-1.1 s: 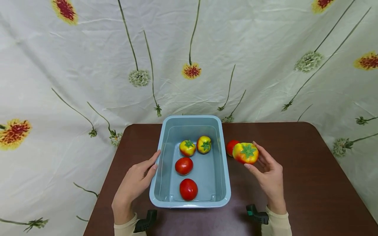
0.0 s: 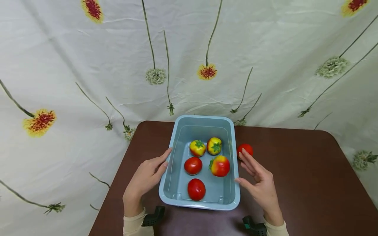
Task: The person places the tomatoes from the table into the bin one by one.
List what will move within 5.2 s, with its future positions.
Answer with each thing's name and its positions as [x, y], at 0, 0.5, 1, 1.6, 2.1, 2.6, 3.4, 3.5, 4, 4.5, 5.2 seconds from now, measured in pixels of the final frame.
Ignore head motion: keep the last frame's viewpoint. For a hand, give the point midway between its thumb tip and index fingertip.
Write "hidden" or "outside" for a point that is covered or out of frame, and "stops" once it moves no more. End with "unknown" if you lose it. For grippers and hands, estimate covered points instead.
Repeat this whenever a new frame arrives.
red tomato: [246, 151] [246, 151] [246, 151] [246, 151] [247, 152] [246, 153] [247, 152] [248, 152] [253, 149] [256, 147] [252, 149]
right hand: [233, 166] [241, 159] [247, 150] [243, 152] [241, 153] [240, 153] [241, 151] [242, 150] [247, 148] [249, 146] [246, 148]

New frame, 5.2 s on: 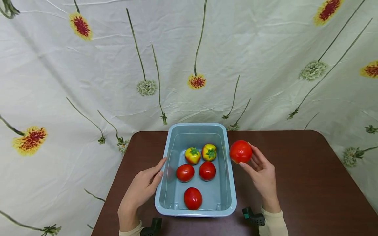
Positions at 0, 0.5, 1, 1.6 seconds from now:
red tomato: [240, 152] [235, 155] [231, 159] [221, 170]
right hand: [238, 152] [233, 155] [227, 160] [218, 169]

